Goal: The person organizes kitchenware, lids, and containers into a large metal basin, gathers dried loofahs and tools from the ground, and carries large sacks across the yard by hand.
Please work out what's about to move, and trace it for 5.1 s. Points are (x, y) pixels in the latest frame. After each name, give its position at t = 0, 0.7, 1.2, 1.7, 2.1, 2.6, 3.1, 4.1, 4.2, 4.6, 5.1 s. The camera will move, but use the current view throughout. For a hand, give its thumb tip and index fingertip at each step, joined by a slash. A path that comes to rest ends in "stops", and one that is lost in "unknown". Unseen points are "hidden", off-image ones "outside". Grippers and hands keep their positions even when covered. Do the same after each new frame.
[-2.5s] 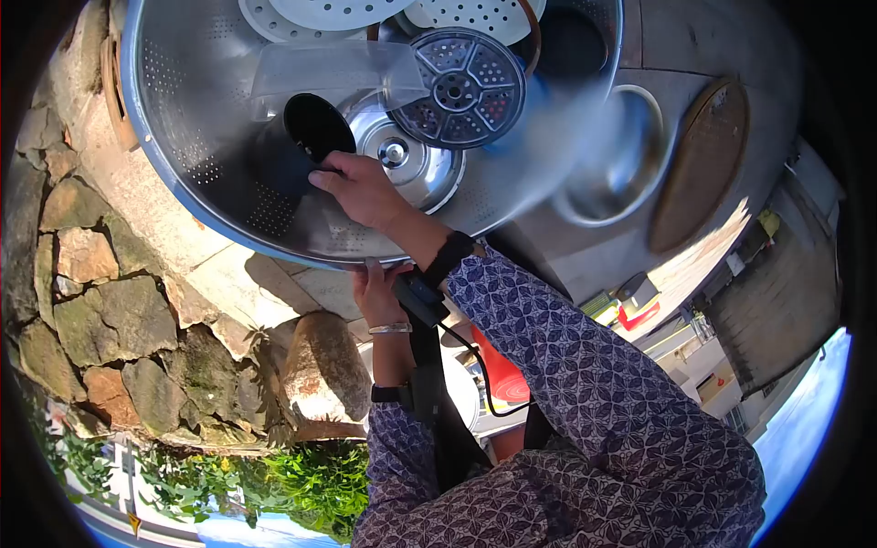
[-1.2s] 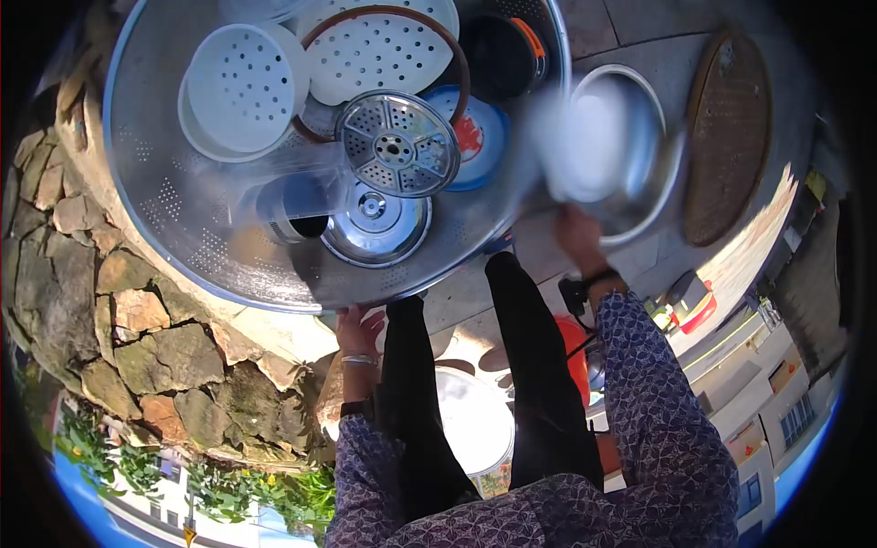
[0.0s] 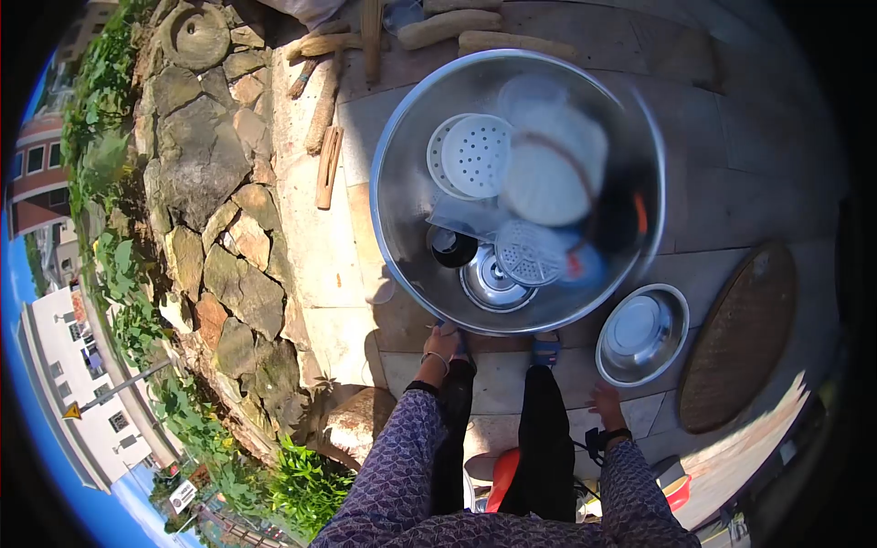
small dried loofah: hidden (463, 4) (463, 4) (463, 4) (463, 4) (463, 4) (463, 4) (463, 4) (463, 4) outside outside
left hand: (454, 333)/(448, 328) (300, 301)/(303, 297) (253, 231)/(257, 228) (241, 144)/(247, 147) (309, 102)/(304, 103) (309, 57)/(311, 49) (300, 39)/(298, 37) outside (429, 3)/outside (453, 16)/(457, 6) outside
right hand: (592, 392)/(594, 384) (519, 353)/(532, 341) (228, 228)/(240, 225) (239, 140)/(247, 142) (268, 111)/(274, 115) (273, 85)/(279, 88) (283, 91)/(287, 94) (330, 38)/(331, 45) (337, 27)/(337, 34) (349, 13)/(350, 19) outside

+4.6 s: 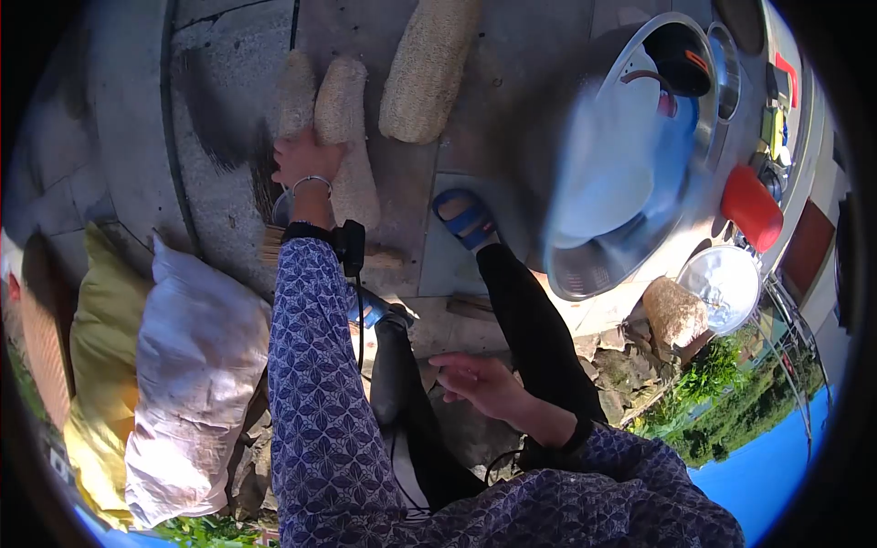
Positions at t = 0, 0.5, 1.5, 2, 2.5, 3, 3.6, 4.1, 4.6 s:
small dried loofah: (295, 104) (315, 168) (314, 147) hidden hidden hidden hidden hidden hidden
curved pale dried loofah: (344, 140) (344, 140) (368, 145) hidden hidden hidden hidden hidden hidden
thick dried loofah: (429, 66) (429, 66) (429, 66) (429, 66) (339, 88) hidden hidden hidden hidden
bamboo pot brush: (285, 244) (285, 244) (285, 244) (285, 244) (316, 247) (327, 248) hidden hidden hidden
small reddish brush: (359, 337) (359, 337) (359, 337) (359, 337) (359, 337) (359, 337) (359, 337) (318, 315) hidden
brown twig whisk: (263, 171) (263, 171) (263, 171) (263, 171) (263, 171) (263, 171) (263, 171) (263, 171) (270, 196)
left hand: (349, 148)/(312, 135) (263, 195)/(237, 196) (378, 155)/(336, 138) (236, 105)/(204, 95) (314, 72)/(281, 60) (330, 242)/(315, 254) (54, 281)/(52, 267) (330, 311)/(324, 325) (283, 219)/(246, 219)
right hand: (444, 380)/(435, 367) (404, 377)/(393, 365) (436, 378)/(424, 364) (416, 375)/(407, 362) (415, 373)/(407, 359) (397, 373)/(391, 363) (384, 374)/(380, 362) (397, 377)/(393, 363) (397, 378)/(393, 367)

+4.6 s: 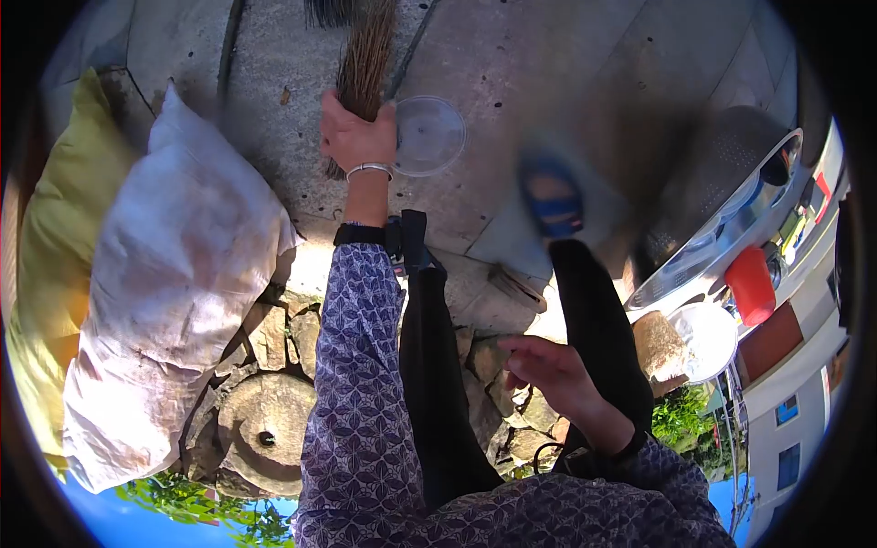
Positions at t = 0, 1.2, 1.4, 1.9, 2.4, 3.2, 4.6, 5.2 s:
dark twig whisk: (329, 11) outside hidden hidden hidden hidden hidden hidden
white and orange sack: (171, 281) (171, 281) (171, 281) (171, 281) (171, 281) (171, 281) (121, 355) (121, 368)
right hand: (517, 361)/(505, 345) (527, 365)/(510, 347) (528, 362)/(510, 345) (527, 352)/(510, 339) (527, 337)/(515, 326) (679, 387)/(671, 381) unknown

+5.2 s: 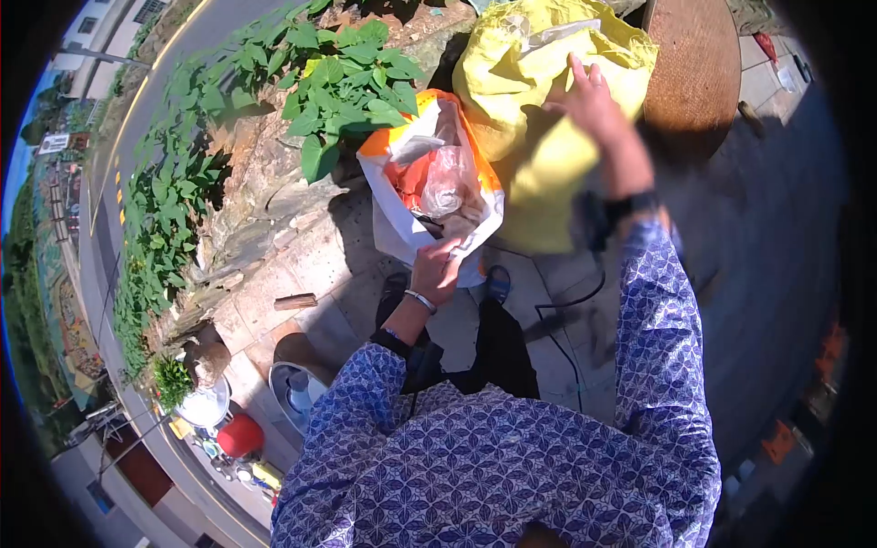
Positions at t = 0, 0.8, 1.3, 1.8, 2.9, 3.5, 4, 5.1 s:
white and orange sack: (432, 185) (441, 238) (386, 379) (450, 505) (567, 487) (553, 529) outside outside
yellow sack: (548, 110) (549, 109) (497, 166) (368, 284) outside outside outside outside
left hand: (458, 258)/(460, 243) (387, 404)/(387, 400) outside outside outside outside outside outside
right hand: (552, 108)/(573, 63) (528, 176)/(538, 179) (464, 257)/(476, 260) (319, 500)/(318, 489) outside outside outside outside

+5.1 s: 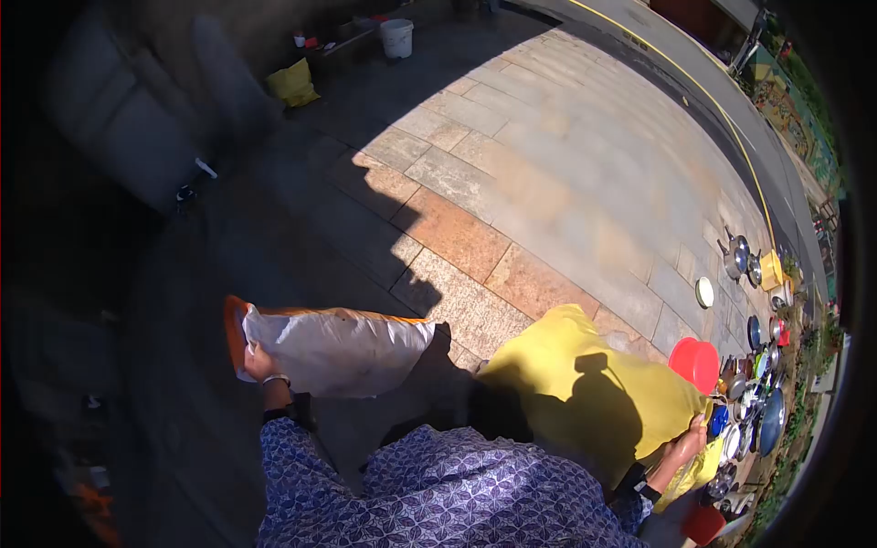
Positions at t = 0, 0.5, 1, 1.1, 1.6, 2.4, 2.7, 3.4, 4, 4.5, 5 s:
white and orange sack: (329, 349) (388, 152) (397, 73) (397, 63) (404, 22) outside outside outside outside outside outside
yellow sack: (603, 395) (599, 182) (549, 93) (539, 84) (509, 41) (518, 9) (522, 2) outside outside outside outside
left hand: (255, 339)/(255, 337) (328, 146)/(324, 145) (365, 63)/(362, 66) (368, 55)/(365, 57) (393, 18)/(392, 19) outside outside outside outside outside outside
right hand: (700, 413)/(693, 421) (685, 167)/(679, 172) (619, 71)/(615, 75) (604, 61)/(600, 64) (558, 17)/(557, 20) outside outside outside outside outside outside

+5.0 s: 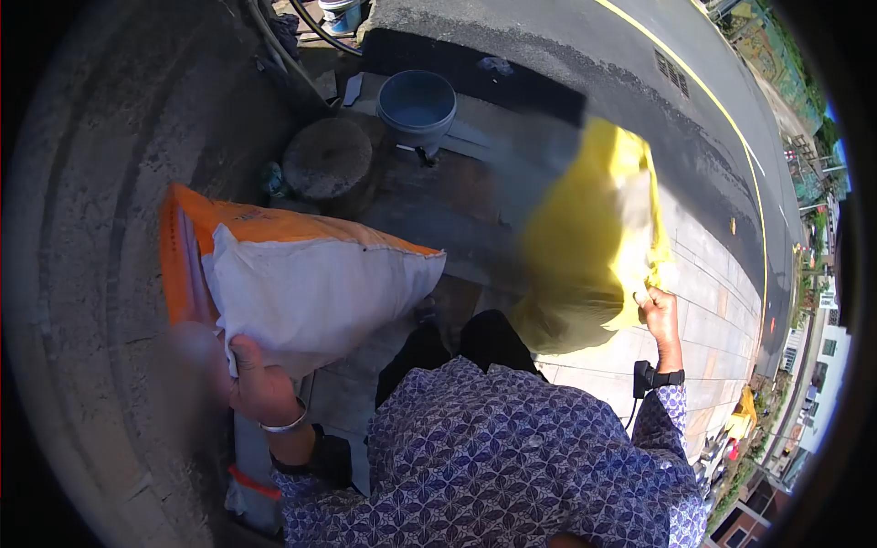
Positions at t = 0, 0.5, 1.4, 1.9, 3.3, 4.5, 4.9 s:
white and orange sack: (295, 285) (560, 9) outside outside outside outside outside
yellow sack: (596, 240) (618, 260) (625, 130) outside outside outside outside
left hand: (234, 339)/(230, 317) outside outside outside outside outside outside
right hand: (637, 296)/(642, 306) (642, 279)/(640, 282) (663, 117)/(661, 119) outside outside outside outside

